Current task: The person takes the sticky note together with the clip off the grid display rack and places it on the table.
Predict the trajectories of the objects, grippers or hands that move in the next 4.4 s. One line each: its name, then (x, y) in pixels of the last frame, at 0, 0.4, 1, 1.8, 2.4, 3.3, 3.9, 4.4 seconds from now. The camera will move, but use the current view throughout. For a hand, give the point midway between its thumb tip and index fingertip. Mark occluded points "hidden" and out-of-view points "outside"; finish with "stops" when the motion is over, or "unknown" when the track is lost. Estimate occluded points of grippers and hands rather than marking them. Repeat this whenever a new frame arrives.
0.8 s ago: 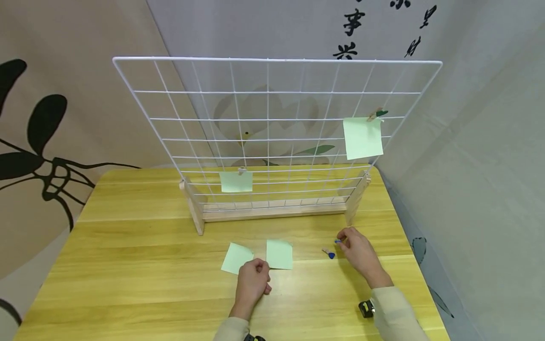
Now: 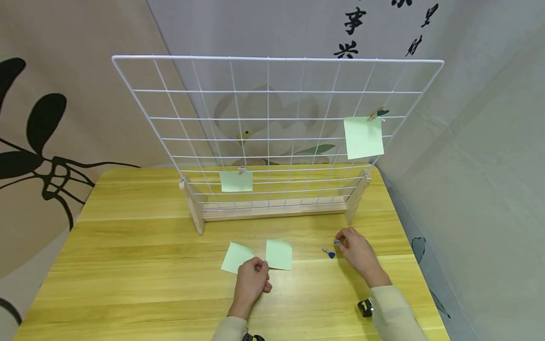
light green sticky note: (278, 255) (279, 255) (282, 254) (291, 262) stops
left hand: (263, 265) (263, 264) (263, 265) (262, 266) (262, 266) (265, 238) (278, 224) (289, 209)
right hand: (331, 242) (330, 241) (329, 243) (328, 243) (331, 242) (352, 215) (361, 202) (375, 186)

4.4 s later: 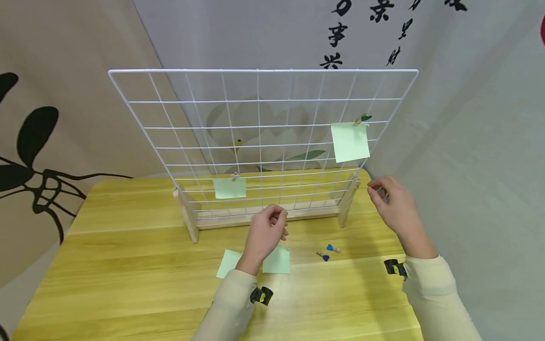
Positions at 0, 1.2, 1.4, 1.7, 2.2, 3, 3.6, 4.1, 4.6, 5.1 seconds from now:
left hand: (282, 213) (307, 188) (310, 186) (310, 183) (313, 179) (320, 172) (327, 169) (334, 165) (336, 160) (334, 160)
right hand: (364, 188) (373, 163) (372, 158) (371, 152) (371, 136) (372, 120) (363, 114) (360, 115) stops

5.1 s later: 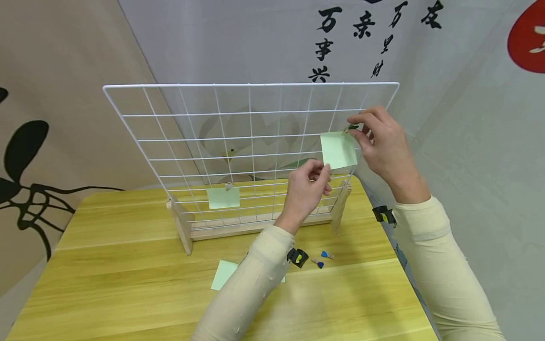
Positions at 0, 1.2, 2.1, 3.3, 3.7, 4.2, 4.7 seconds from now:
light green sticky note: (339, 150) (338, 150) (338, 150) (320, 164) (319, 167) (313, 173) (307, 178)
wooden clip with green leaf: (351, 128) (352, 131) (354, 132) (357, 143) (354, 149) (352, 157) (348, 164)
left hand: (325, 167) (322, 169) (323, 171) (306, 182) (303, 187) (298, 190) (293, 196)
right hand: (345, 126) (346, 131) (349, 132) (354, 143) (349, 149) (348, 156) (344, 164)

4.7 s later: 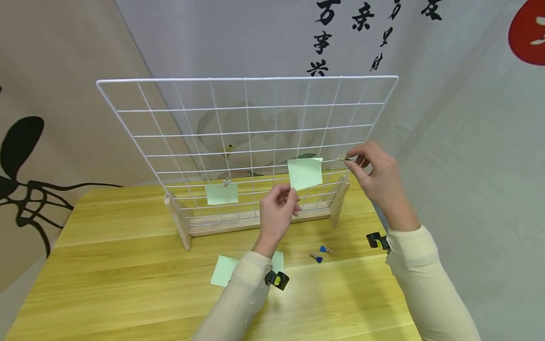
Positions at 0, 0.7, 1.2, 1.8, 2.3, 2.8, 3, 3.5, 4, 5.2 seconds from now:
light green sticky note: (305, 173) (294, 181) (290, 187) (288, 194) (287, 198) (287, 200) (286, 200) (283, 203) (280, 207) (278, 220)
wooden clip with green leaf: (347, 159) (342, 164) (336, 171) (334, 174) (334, 176) (333, 180) (333, 181) (333, 184) (330, 188) (327, 200)
left hand: (291, 191) (281, 199) (276, 205) (274, 211) (273, 214) (273, 216) (272, 216) (269, 218) (267, 222) (265, 234)
right hand: (342, 159) (338, 165) (333, 171) (330, 175) (329, 178) (330, 181) (330, 182) (329, 184) (326, 189) (322, 201)

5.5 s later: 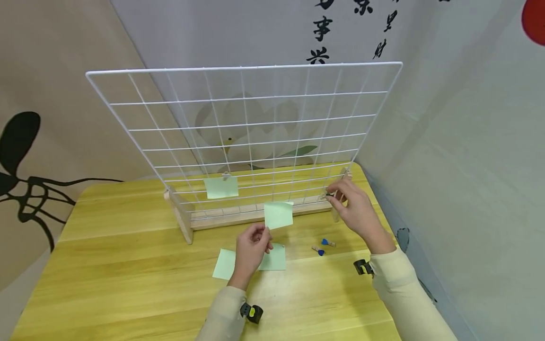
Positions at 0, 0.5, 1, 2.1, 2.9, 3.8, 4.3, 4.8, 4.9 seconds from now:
light green sticky note: (278, 215) (276, 220) (279, 224) (278, 234) (275, 240) (270, 247) (266, 252) (260, 253) (258, 254)
wooden clip with green leaf: (327, 196) (325, 200) (324, 204) (325, 212) (324, 215) (321, 218) (322, 222) (321, 226) (321, 227)
left hand: (265, 229) (263, 234) (265, 238) (264, 248) (261, 254) (255, 260) (252, 265) (245, 266) (243, 266)
right hand: (322, 195) (319, 199) (318, 204) (321, 212) (320, 215) (317, 218) (316, 221) (315, 227) (315, 228)

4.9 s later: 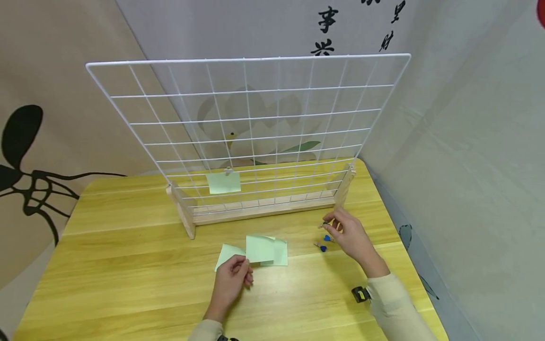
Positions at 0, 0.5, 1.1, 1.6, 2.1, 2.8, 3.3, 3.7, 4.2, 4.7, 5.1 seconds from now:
light green sticky note: (260, 249) (249, 251) (241, 252) (235, 252) (230, 253) (219, 256) (210, 256) (200, 257) (195, 256) stops
wooden clip with green leaf: (324, 224) (323, 233) (319, 241) (318, 242) (317, 245) (317, 251) stops
left hand: (245, 261) (235, 264) (227, 265) (222, 266) (217, 268) (207, 271) (198, 271) (188, 272) (182, 272) stops
right hand: (318, 224) (318, 233) (312, 242) (312, 243) (311, 246) (310, 249) (310, 253) stops

